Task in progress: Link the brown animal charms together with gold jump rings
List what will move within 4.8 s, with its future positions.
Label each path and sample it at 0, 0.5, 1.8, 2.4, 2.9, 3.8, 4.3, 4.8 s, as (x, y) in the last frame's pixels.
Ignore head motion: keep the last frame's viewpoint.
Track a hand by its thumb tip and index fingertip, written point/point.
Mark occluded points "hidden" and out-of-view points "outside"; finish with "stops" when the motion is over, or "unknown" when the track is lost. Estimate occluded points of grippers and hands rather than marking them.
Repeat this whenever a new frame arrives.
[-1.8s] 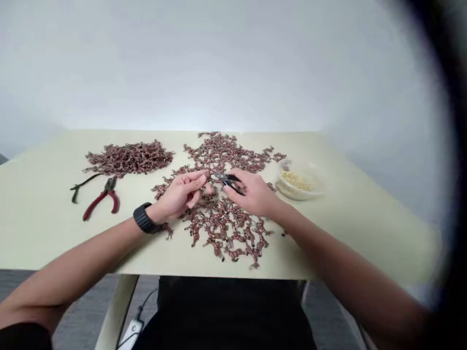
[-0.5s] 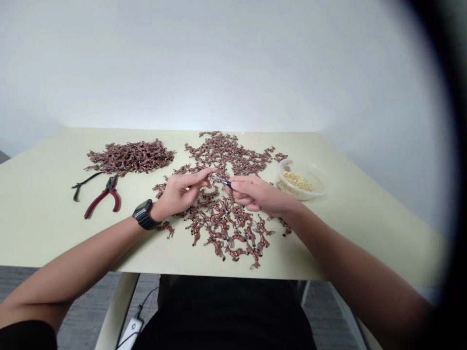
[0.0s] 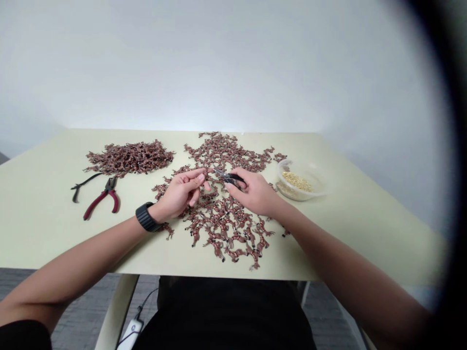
left hand: (206, 177)/(213, 172) (206, 179)/(213, 179) (207, 180)/(210, 187) (205, 188)/(216, 176) (206, 179)/(213, 171) (205, 179)/(215, 172) (205, 181)/(214, 170) (207, 180)/(215, 175)
right hand: (228, 186)/(229, 184) (229, 190)/(227, 181) (230, 192)/(227, 182) (233, 187)/(230, 199) (227, 188)/(228, 186) (226, 191)/(225, 184) (224, 191)/(226, 186) (228, 184)/(231, 181)

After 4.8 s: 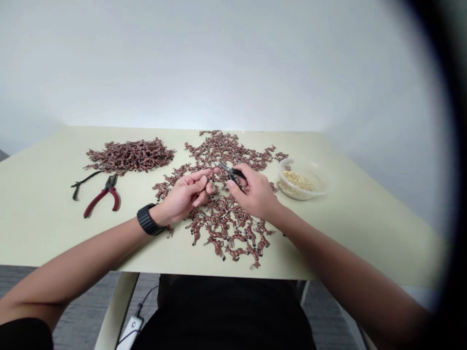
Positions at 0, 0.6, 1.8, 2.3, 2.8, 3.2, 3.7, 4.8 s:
black-handled pliers: (233, 174) (226, 181) (225, 184) (224, 180) (225, 182) (225, 183) (227, 193) (224, 183)
left hand: (208, 179)/(216, 174) (205, 188)/(204, 177) (209, 182)/(216, 176) (205, 178)/(214, 170) (209, 180)/(219, 178) (210, 180)/(219, 176) (200, 184)/(213, 174) (209, 178)/(217, 170)
right hand: (230, 183)/(232, 180) (226, 191)/(226, 191) (224, 192)/(227, 195) (229, 184)/(225, 195) (227, 193)/(223, 179) (224, 193)/(222, 185) (226, 187)/(225, 201) (223, 192)/(226, 190)

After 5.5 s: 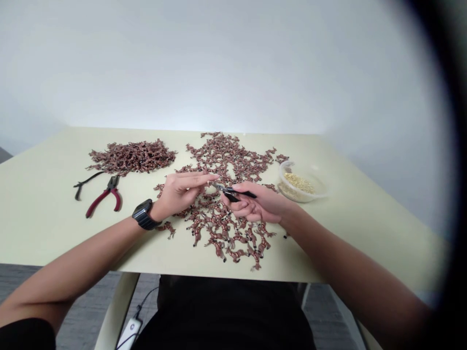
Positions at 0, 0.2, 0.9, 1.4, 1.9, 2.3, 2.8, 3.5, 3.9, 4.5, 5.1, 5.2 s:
black-handled pliers: (229, 193) (229, 181) (226, 183) (224, 187) (223, 187) (223, 184) (234, 183) (235, 185) (233, 189) stops
brown animal charm: (209, 183) (206, 176) (208, 178) (208, 177) (206, 176) (207, 175) (195, 168) hidden hidden hidden hidden hidden
left hand: (206, 185)/(216, 178) (207, 177)/(216, 175) (209, 179)/(219, 175) (211, 183)/(217, 177) (213, 184)/(214, 186) (213, 182)/(214, 174) (199, 171)/(201, 168) (193, 175)/(195, 169) (210, 197)/(209, 196) (212, 203)/(219, 198) (217, 202)/(216, 196) (217, 201)/(216, 198)
right hand: (230, 189)/(229, 204) (228, 188)/(229, 189) (227, 194)/(225, 183) (221, 196)/(223, 192) (220, 193)/(219, 196) (221, 190)/(221, 195) (228, 188)/(233, 183) (228, 186)/(229, 176) (288, 169)/(290, 174) (289, 177)/(289, 177) (291, 153)/(289, 156) (287, 151)/(284, 155)

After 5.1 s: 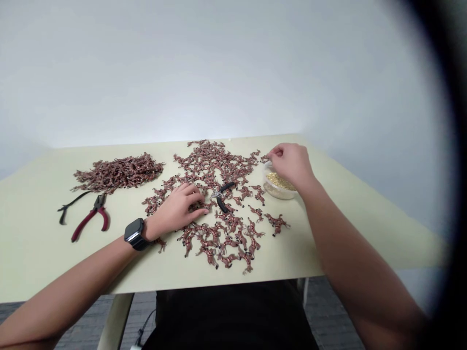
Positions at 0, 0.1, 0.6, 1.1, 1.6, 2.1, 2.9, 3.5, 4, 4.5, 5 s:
gold jump ring: (269, 156) (265, 156) (218, 184) (206, 191) stops
left hand: (207, 209)/(206, 204) (206, 209)/(206, 206) (202, 196)/(203, 192) (203, 201)/(207, 206) (206, 195)/(213, 206) (209, 200)/(210, 210) (206, 203)/(201, 209) (208, 205)/(208, 210) (208, 201)/(209, 214) stops
right hand: (272, 155)/(271, 158) (268, 154)/(266, 157) (220, 183)/(221, 187) (211, 186)/(213, 188) (210, 189)/(209, 193) (212, 194)/(206, 196) stops

